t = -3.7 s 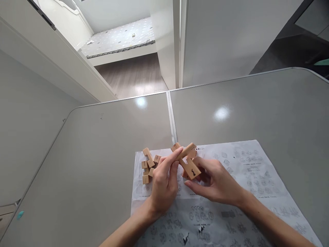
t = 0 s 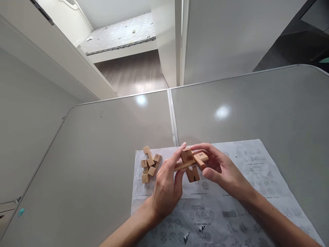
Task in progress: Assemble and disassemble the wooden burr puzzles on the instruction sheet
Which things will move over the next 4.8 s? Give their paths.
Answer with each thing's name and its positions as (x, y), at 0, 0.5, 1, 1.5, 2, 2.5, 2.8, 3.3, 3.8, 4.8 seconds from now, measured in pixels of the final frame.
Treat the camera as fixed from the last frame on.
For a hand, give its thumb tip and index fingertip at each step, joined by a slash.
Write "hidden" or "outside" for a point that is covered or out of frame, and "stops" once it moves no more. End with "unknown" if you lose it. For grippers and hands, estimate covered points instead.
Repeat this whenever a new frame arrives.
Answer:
crossed flat wooden puzzle slats: (190, 164) (192, 164) (192, 164) (192, 164) (193, 165) (195, 167) (195, 167) (193, 168) (204, 148) (241, 128)
notched brown wooden key piece: (199, 161) (201, 156) (201, 157) (200, 158) (201, 158) (200, 160) (197, 164) (196, 168) (206, 149) (234, 128)
left hand: (181, 168)/(183, 148) (207, 188)/(184, 147) (204, 182)/(184, 148) (204, 182)/(184, 149) (208, 190)/(184, 148) (186, 170)/(187, 151) (206, 188)/(189, 151) (205, 184)/(186, 151) (196, 175)/(183, 148) (188, 171)/(189, 154)
right hand: (198, 171)/(191, 152) (202, 157)/(192, 151) (202, 158)/(190, 153) (200, 160)/(190, 154) (202, 158)/(191, 153) (202, 158)/(191, 155) (198, 164)/(187, 156) (195, 171)/(186, 157) (203, 153)/(203, 142) (223, 130)/(248, 122)

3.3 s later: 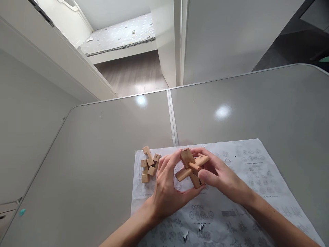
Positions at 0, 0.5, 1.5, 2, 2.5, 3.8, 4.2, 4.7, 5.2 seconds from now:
crossed flat wooden puzzle slats: (192, 167) (203, 148) (239, 128) (239, 126) hidden (242, 123) stops
notched brown wooden key piece: (195, 167) (205, 149) (233, 128) (236, 126) hidden (233, 127) stops
left hand: (204, 183)/(185, 151) (195, 175)/(182, 148) (187, 171)/(188, 154) (186, 171)/(188, 155) (185, 171)/(188, 154) (188, 190)/(158, 191) (185, 200)/(154, 185) (171, 212)/(149, 189) (154, 181)/(147, 150)
right hand: (194, 171)/(186, 157) (202, 153)/(202, 141) (222, 130)/(247, 122) (227, 128)/(251, 116) unknown

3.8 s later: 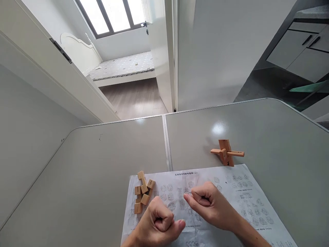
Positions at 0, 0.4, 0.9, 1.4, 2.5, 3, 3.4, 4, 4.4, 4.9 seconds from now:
pale notched wooden block marked 1: (143, 182) (143, 182) (143, 182) (143, 182) (151, 195) (154, 185) (162, 172) hidden hidden hidden
pale notched wooden block marked 2: (148, 192) (148, 192) (148, 192) (148, 192) (159, 199) (162, 187) hidden hidden hidden hidden
left hand: (183, 223)/(154, 224) (178, 236)/(150, 217) outside/(144, 222) (150, 212)/(144, 178) (163, 207)/(158, 190) (167, 194)/(160, 185) (180, 175)/(177, 176) (194, 179)/(182, 183) (198, 178)/(191, 181) (190, 171)/(191, 177)
right hand: (186, 198)/(209, 203) (188, 199)/(210, 200) (189, 200)/(210, 200) (191, 219)/(205, 225) (183, 174)/(178, 180) (181, 176)/(176, 182) (177, 179)/(168, 172) (181, 180)/(183, 179) (184, 172)/(183, 170) (190, 179)/(191, 172)

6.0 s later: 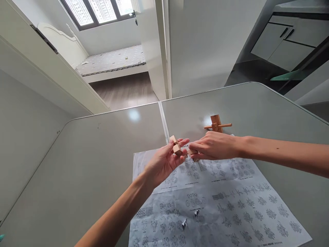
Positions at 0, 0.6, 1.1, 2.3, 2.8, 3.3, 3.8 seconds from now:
pale notched wooden block marked 1: (176, 145) (169, 146) (168, 147) (169, 143) (169, 149) (163, 147) (164, 144)
pale notched wooden block marked 3: (192, 152) (195, 152) (188, 150) (180, 135) (177, 142) stops
left hand: (174, 141)/(182, 142) (167, 144)/(175, 141) (167, 147)/(173, 151) (171, 145)/(173, 138) (175, 148)/(175, 149) (167, 146)/(166, 160) (164, 145)/(172, 150)
right hand: (192, 155)/(198, 155) (192, 153)/(202, 155) (182, 144)/(199, 153) (179, 141)/(178, 146) (177, 148)/(175, 152) (178, 148)/(174, 151) (178, 147)/(173, 149)

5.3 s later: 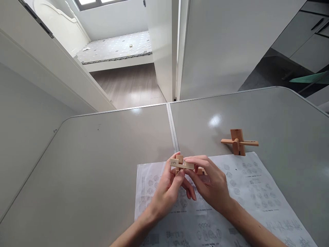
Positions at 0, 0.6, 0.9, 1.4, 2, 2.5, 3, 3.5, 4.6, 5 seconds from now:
pale notched wooden block marked 1: (179, 165) (179, 171) (179, 173) (183, 172) (183, 172) (184, 172) (186, 175) (187, 177) stops
pale notched wooden block marked 3: (182, 165) (181, 166) (180, 167) (177, 170) (176, 171) (175, 170) (183, 169) (183, 170) stops
left hand: (183, 168)/(182, 155) (172, 161)/(183, 160) (173, 164)/(183, 163) (178, 167)/(186, 165) (179, 168)/(188, 169) (179, 168)/(187, 170) (192, 188)/(190, 162) (200, 198)/(185, 167) (200, 194)/(186, 168) (200, 193)/(187, 169)
right hand: (190, 168)/(186, 163) (189, 169)/(186, 167) (188, 171)/(187, 166) (189, 177)/(187, 166) (191, 178)/(189, 171) (190, 176)/(191, 171) (195, 167)/(193, 166) (194, 167)/(193, 168) (193, 164)/(193, 167) (192, 164)/(194, 168)

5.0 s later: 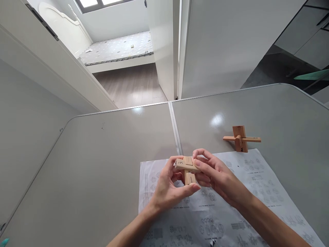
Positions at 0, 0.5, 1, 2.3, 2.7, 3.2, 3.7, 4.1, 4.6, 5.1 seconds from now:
pale notched wooden block marked 1: (189, 172) (181, 165) (180, 162) (195, 176) (195, 177) (192, 176) (194, 180) (195, 179) (215, 146) (222, 146)
pale notched wooden block marked 3: (187, 165) (182, 160) (180, 158) (190, 171) (190, 171) (185, 165) (186, 173) (186, 173) (211, 143) (220, 145)
pale notched wooden block marked 2: hidden (202, 171) (202, 171) (201, 172) (201, 173) (198, 171) (200, 176) (202, 177) (223, 145) (238, 147)
left hand: (201, 186)/(188, 164) (190, 172)/(184, 160) (186, 167)/(182, 157) (207, 192)/(194, 162) (209, 194)/(194, 164) (205, 196)/(192, 163) (206, 208)/(195, 167) (204, 205)/(197, 162) (189, 168)/(188, 156) (189, 169)/(191, 164)
right hand: (194, 158)/(195, 163) (200, 153)/(197, 155) (210, 172)/(206, 162) (202, 173)/(206, 176) (203, 175)/(205, 175) (197, 174)/(195, 177) (201, 179)/(209, 198) (204, 177)/(210, 200) (214, 149)/(209, 159) (224, 146)/(216, 154)

